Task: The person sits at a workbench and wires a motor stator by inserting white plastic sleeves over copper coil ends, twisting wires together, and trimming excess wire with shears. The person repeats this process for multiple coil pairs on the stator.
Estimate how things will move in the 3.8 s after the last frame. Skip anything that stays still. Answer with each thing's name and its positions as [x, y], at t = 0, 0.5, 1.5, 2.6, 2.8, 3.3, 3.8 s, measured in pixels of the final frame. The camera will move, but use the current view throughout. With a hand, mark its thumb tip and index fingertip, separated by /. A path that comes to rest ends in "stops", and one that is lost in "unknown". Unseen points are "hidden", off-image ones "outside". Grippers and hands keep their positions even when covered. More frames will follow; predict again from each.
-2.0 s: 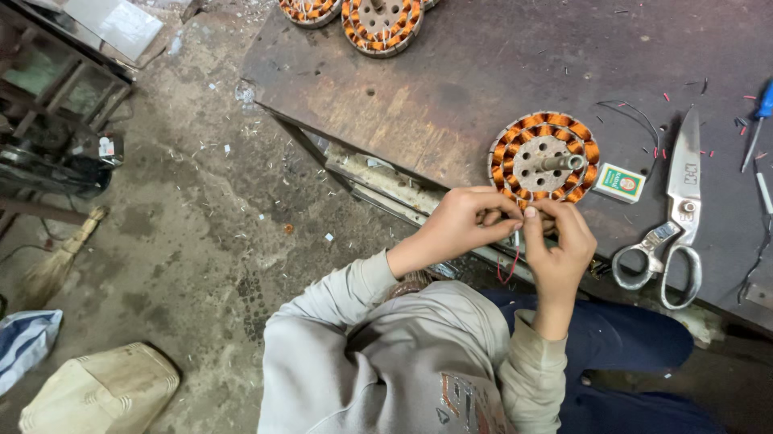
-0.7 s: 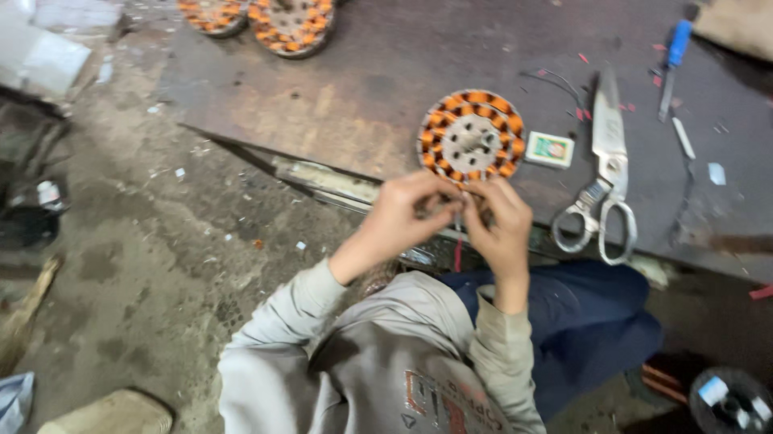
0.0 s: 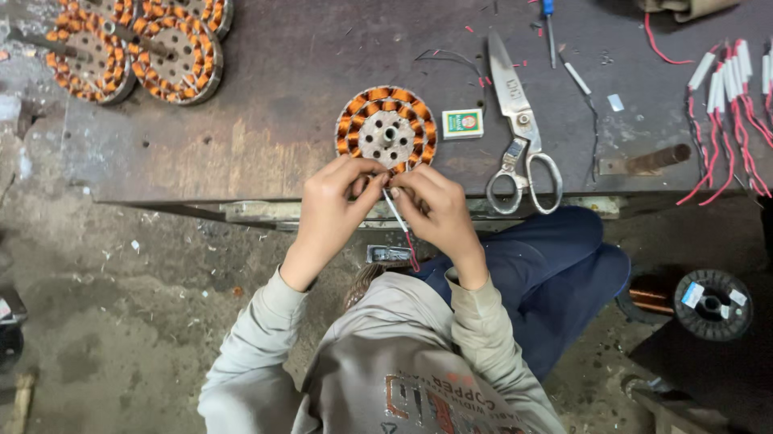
left hand: [381, 180]/[377, 172] [377, 191]/[374, 181] [387, 192]/[386, 182] [386, 195]/[386, 187] [389, 215]/[385, 205] stops
right hand: [399, 192]/[395, 182] [394, 193]/[394, 182] [396, 202]/[395, 189] [396, 206]/[396, 192] stops

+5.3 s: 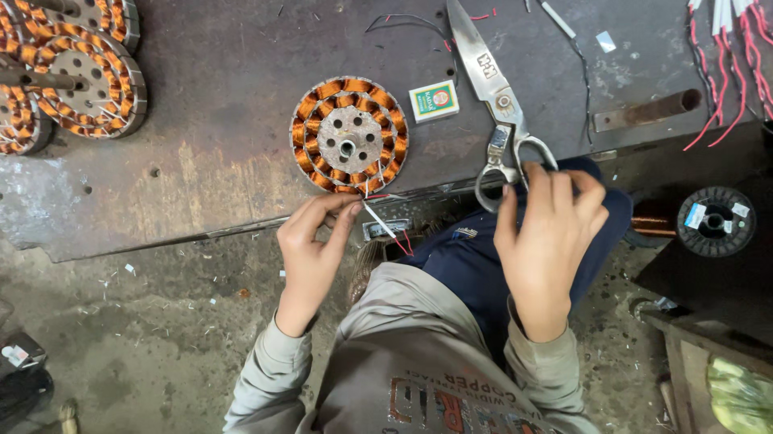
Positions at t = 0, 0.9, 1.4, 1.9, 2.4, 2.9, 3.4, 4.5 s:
large metal shears: [504, 106] [480, 293] [459, 277] [456, 267] [458, 270] [457, 269] [456, 268] [459, 280]
red lead wire with white sleeve: [394, 237] [390, 241] [395, 246] [396, 246] [399, 248] [403, 250] [400, 251] [395, 257]
left hand: [356, 208]/[351, 198] [349, 213]/[345, 205] [350, 213]/[348, 206] [351, 211]/[349, 209] [349, 216]/[349, 210] [356, 218]/[357, 214] [353, 219]/[354, 214] [317, 208]/[324, 227]
right hand: [507, 193]/[528, 166] [460, 335]/[477, 321] [459, 328]/[499, 306] [450, 314]/[490, 296] [456, 320]/[494, 299] [453, 319]/[492, 297] [449, 320]/[488, 295] [458, 330]/[488, 303]

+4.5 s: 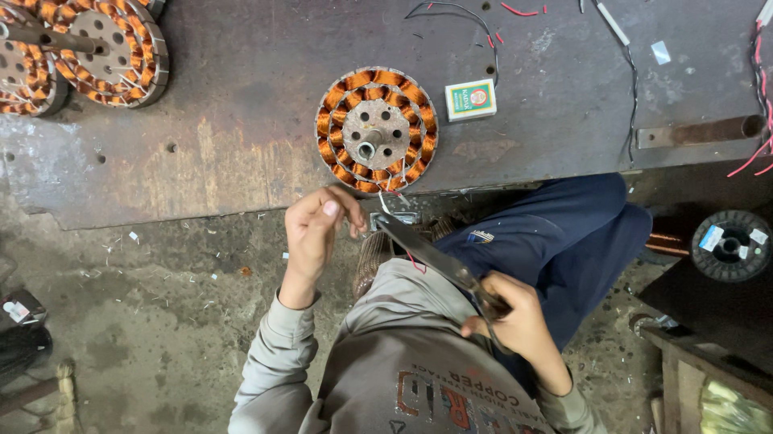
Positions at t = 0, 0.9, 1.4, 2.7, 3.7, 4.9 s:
large metal shears: [465, 280] [536, 122] stops
red lead wire with white sleeve: [409, 257] [397, 243] hidden [382, 230] stops
red lead wire with white sleeve: hidden hidden [411, 222] [418, 212] [439, 212] [414, 213]
left hand: [333, 201]/[338, 220] [374, 212]/[381, 209] [376, 204]/[372, 191] [359, 205]/[388, 189] [382, 208]/[387, 195] [354, 192]/[354, 176]
right hand: [459, 328]/[491, 303] [491, 207]/[508, 192] [403, 227]/[409, 212] [417, 210]/[424, 204] [419, 212]/[427, 206] [409, 219]/[426, 203]

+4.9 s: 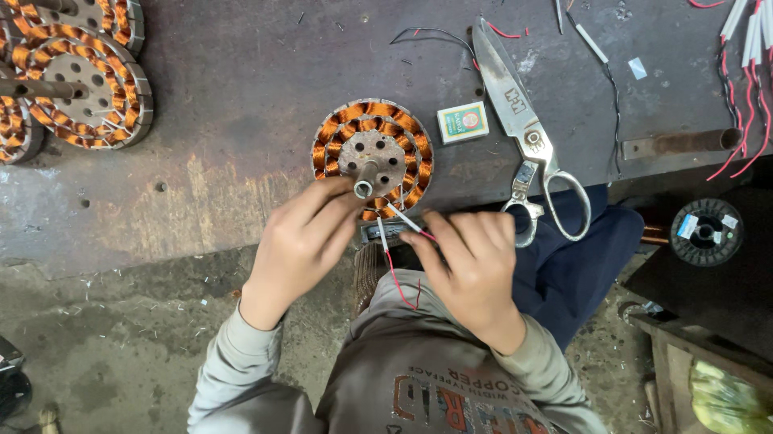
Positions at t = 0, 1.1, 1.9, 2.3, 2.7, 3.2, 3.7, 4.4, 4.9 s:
red lead wire with white sleeve: [386, 252] [392, 258] [374, 253] [373, 255] [385, 253] [379, 214] [380, 256] [394, 224] [374, 225]
red lead wire with white sleeve: [422, 233] [401, 232] stops
left hand: [357, 213]/[357, 197] [268, 183]/[270, 179] [367, 215]/[366, 194] [367, 215]/[371, 191] [365, 214]/[369, 181] [367, 209]/[369, 177] [363, 195]/[355, 189] [333, 187]/[325, 180] [359, 225]/[360, 208]
right hand: [413, 237]/[430, 220] [382, 340]/[382, 292] [384, 265]/[402, 269] [385, 261]/[397, 262] [397, 234]/[408, 241] [385, 215]/[390, 213] [386, 229]/[394, 218] [368, 184]/[350, 164] [401, 185]/[402, 175]

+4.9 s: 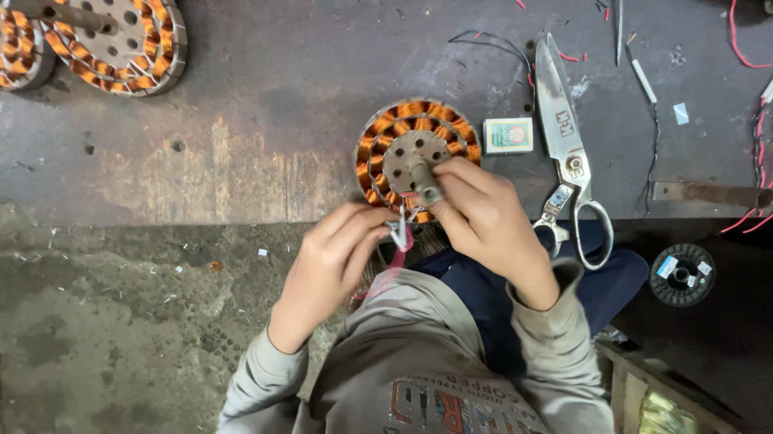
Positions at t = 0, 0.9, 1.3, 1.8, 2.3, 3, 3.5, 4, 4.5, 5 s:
red lead wire with white sleeve: [402, 235] [437, 185] [433, 187] [441, 188] [447, 190] [440, 188] [450, 191] [466, 188] [472, 183] [486, 174]
red lead wire with white sleeve: [396, 257] [396, 257] [396, 257] [396, 257] [396, 257] [396, 257] [396, 257] [396, 257] [396, 257] [521, 244]
left hand: [385, 233]/[389, 215] [385, 216]/[377, 215] [381, 204]/[365, 213] [373, 202]/[363, 214] [381, 208]/[376, 204] [385, 196]/[368, 212] [382, 199]/[374, 207] [391, 186]/[367, 186] [393, 195]/[371, 180] [409, 198]/[378, 198]
right hand: [434, 200]/[436, 190] [515, 174]/[492, 176] [519, 174]/[495, 177] [518, 174]/[492, 178] [520, 174]/[496, 177] [526, 174]/[499, 178] [528, 176]/[501, 179] [536, 178]/[506, 181] [541, 180]/[511, 183] [501, 294]/[501, 262]

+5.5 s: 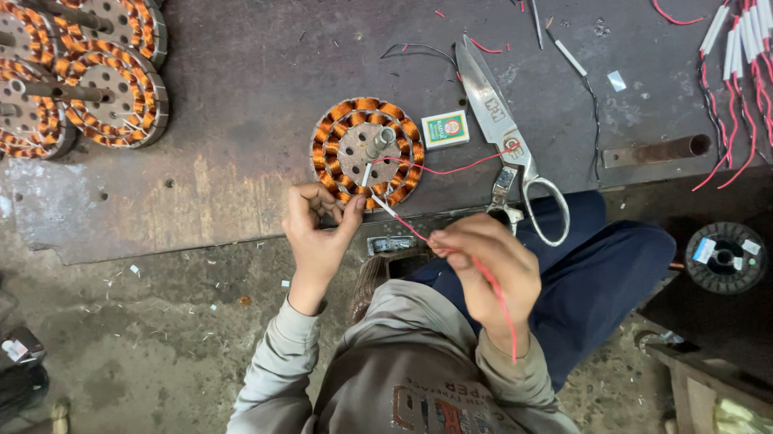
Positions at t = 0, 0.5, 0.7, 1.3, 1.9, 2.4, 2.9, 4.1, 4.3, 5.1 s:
red lead wire with white sleeve: [405, 162] [405, 162] [405, 162] [405, 162] [405, 162] [405, 162] [405, 162] [405, 162] [405, 162] [385, 161]
red lead wire with white sleeve: [397, 218] [390, 240] [385, 244] [381, 246] [379, 245] [399, 233] [396, 232] [374, 213] [378, 217] [379, 177]
left hand: [358, 198]/[328, 198] [362, 197]/[331, 196] [364, 198]/[331, 198] [368, 202]/[335, 200] [369, 201]/[335, 200] [368, 203]/[335, 201] [368, 196]/[373, 168] [366, 197]/[365, 185] [357, 193]/[349, 174] [348, 208]/[338, 193]
right hand: [445, 251]/[443, 232] [396, 246]/[408, 263] [390, 235]/[406, 253] [381, 232]/[396, 249] [379, 236]/[395, 251] [385, 223]/[389, 248] [384, 222]/[385, 244] [386, 187]/[388, 171] [386, 173]/[391, 165] [419, 152]/[425, 158]

